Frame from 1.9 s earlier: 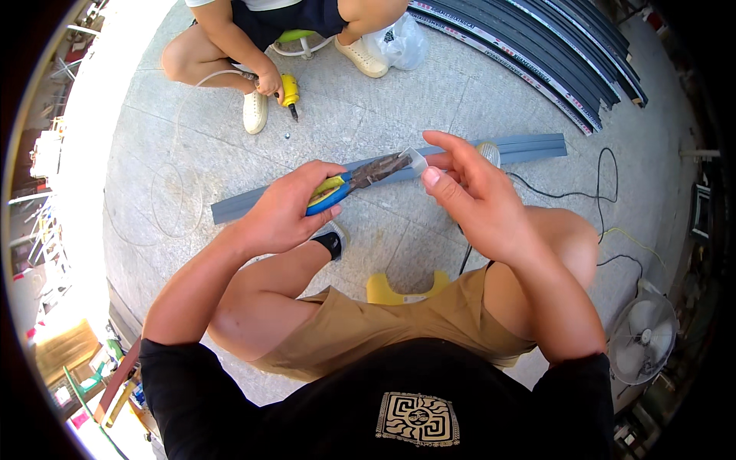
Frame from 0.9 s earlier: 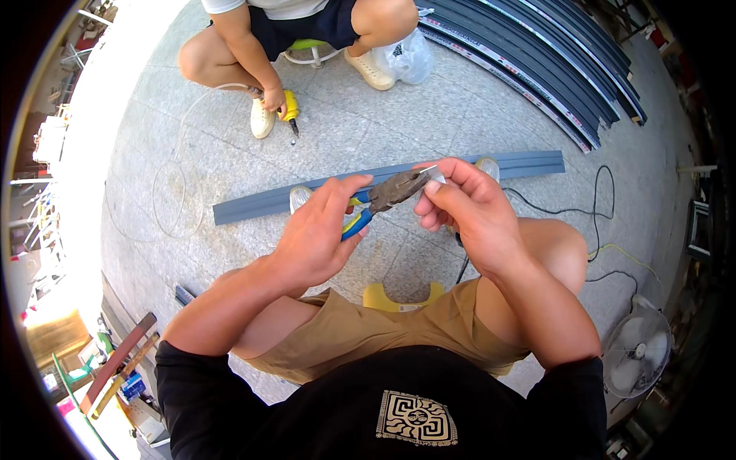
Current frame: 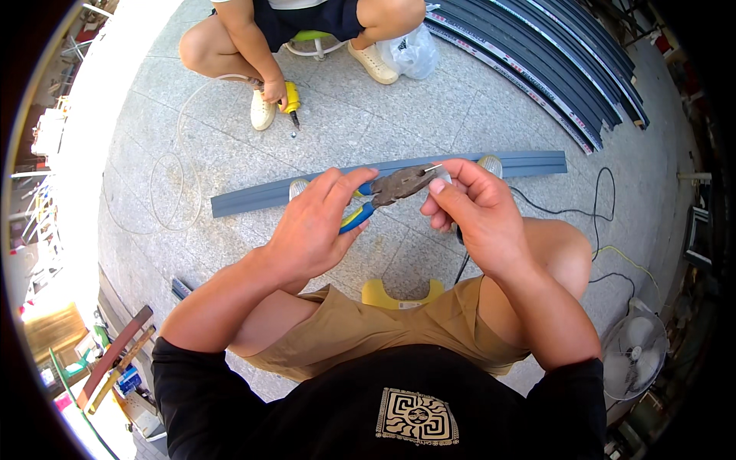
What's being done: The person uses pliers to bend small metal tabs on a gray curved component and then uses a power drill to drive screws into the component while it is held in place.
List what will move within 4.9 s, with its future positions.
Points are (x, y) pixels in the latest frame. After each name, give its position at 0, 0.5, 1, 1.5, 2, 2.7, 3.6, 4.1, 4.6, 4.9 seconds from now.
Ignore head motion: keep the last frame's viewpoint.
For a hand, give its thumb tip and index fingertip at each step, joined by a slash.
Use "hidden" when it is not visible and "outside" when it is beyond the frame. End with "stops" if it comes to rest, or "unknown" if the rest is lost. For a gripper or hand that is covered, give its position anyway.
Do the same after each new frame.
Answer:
blue and yellow pliers: (377, 192) (371, 192) (363, 176) (317, 139) (334, 142) (342, 144) (338, 143) (336, 138) (329, 147) (338, 145)
small silver metal bracket: (440, 174) (438, 177) (427, 159) (372, 113) (386, 121) (393, 126) (388, 129) (385, 122) (378, 129) (385, 130)
left hand: (358, 219)/(373, 172) (358, 213)/(357, 178) (344, 198)/(339, 174) (306, 165)/(298, 148) (315, 173)/(311, 152) (318, 177)/(314, 154) (311, 173)/(311, 152) (309, 170)/(307, 145) (304, 180)/(303, 157) (312, 178)/(310, 153)
right hand: (434, 179)/(422, 173) (431, 181)/(421, 174) (441, 174)/(438, 173) outside unknown

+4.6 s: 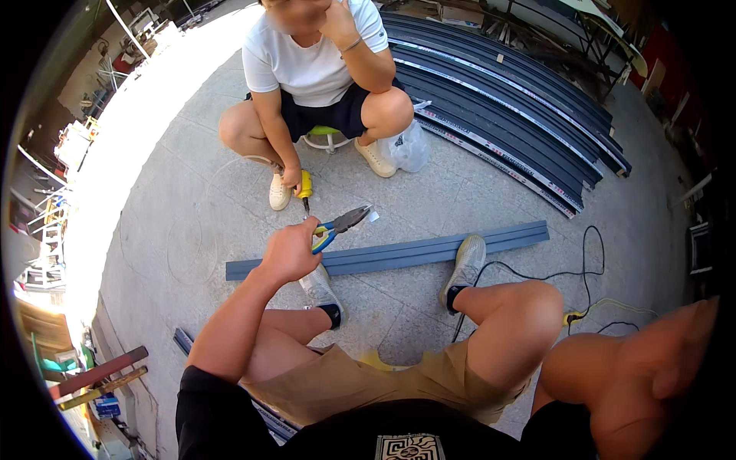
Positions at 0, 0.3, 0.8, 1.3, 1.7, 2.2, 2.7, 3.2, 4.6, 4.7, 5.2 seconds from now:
blue and yellow pliers: (335, 228) (341, 227) (335, 230) (335, 229) (333, 227) (336, 229) (337, 228) (337, 230) (311, 229) (324, 226) (323, 237)
small silver metal bracket: (373, 215) (378, 216) (373, 220) (373, 218) (372, 217) (374, 219) (374, 219) (374, 221) (341, 222) (355, 222) (352, 236)
red and black power drill: hidden hidden hidden hidden hidden hidden hidden hidden (522, 367) (541, 364) (666, 268)
left hand: (313, 252)/(314, 234) (319, 251)/(319, 232) (315, 253)/(315, 234) (316, 249)/(317, 230) (311, 249)/(314, 228) (314, 252)/(314, 232) (311, 251)/(312, 232) (315, 250)/(317, 232) (307, 247)/(296, 232) (313, 241)/(303, 224) (307, 246)/(300, 234)

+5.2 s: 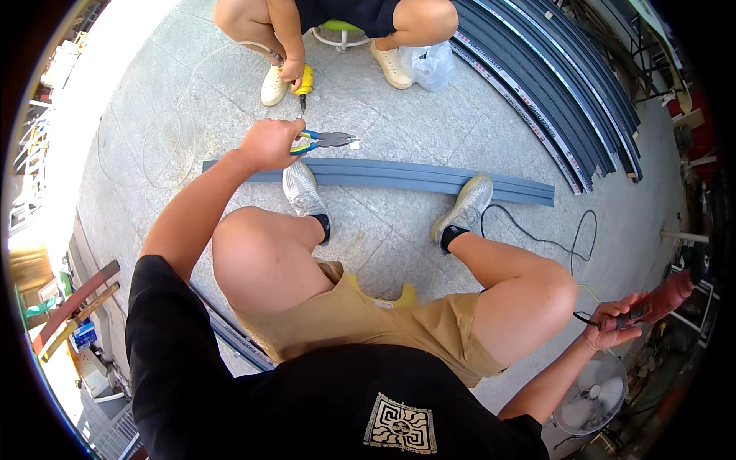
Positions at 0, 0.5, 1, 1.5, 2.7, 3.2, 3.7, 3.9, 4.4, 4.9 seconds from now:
blue and yellow pliers: (320, 139) (358, 158) (362, 163) (362, 168) (356, 167) (354, 166) (355, 167) stops
small silver metal bracket: (354, 144) (383, 163) (384, 168) (384, 171) (381, 170) (378, 170) (380, 170) stops
red and black power drill: (660, 299) (525, 162) (440, 180) (419, 190) (406, 195) (404, 197) (405, 196) (405, 195) (411, 194) (414, 192)
left hand: (300, 148)/(293, 133) (331, 161)/(337, 151) (340, 160)/(346, 154) (340, 163)/(345, 157) (333, 165)/(342, 158) (330, 165)/(340, 156) (332, 162)/(340, 157) stops
right hand: (636, 335)/(643, 291) (536, 195)/(538, 197) (446, 213)/(454, 210) (424, 221)/(438, 209) (414, 229)/(429, 209) (411, 230)/(426, 209) (412, 231)/(428, 210) (413, 231)/(429, 210) (418, 228)/(436, 212) (420, 224)/(437, 208)

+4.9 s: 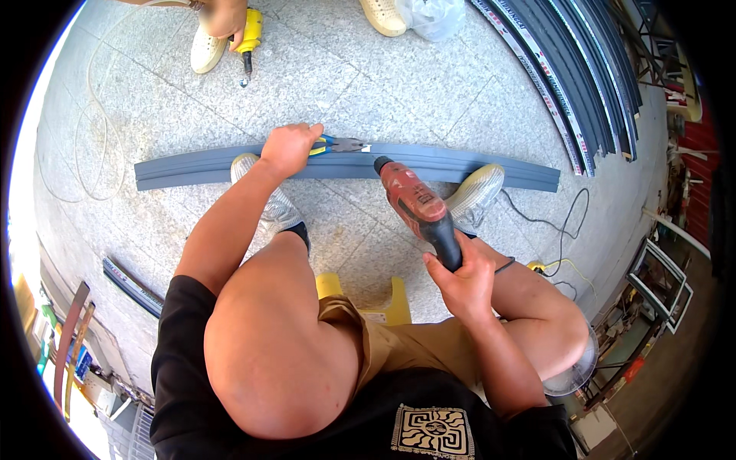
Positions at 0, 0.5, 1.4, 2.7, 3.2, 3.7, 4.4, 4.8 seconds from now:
red and black power drill: (417, 205) (410, 199) (406, 177) (405, 170) (408, 171) (407, 175) (402, 184) (405, 176)
left hand: (303, 144)/(311, 135) (302, 145)/(309, 136) (312, 139)/(317, 133) stops
right hand: (427, 253)/(446, 227) (420, 250)/(439, 224) (435, 217)/(437, 168) (445, 200)/(434, 154) (446, 201)/(436, 154) (444, 207)/(436, 159) (441, 223)/(431, 172) (445, 214)/(435, 164)

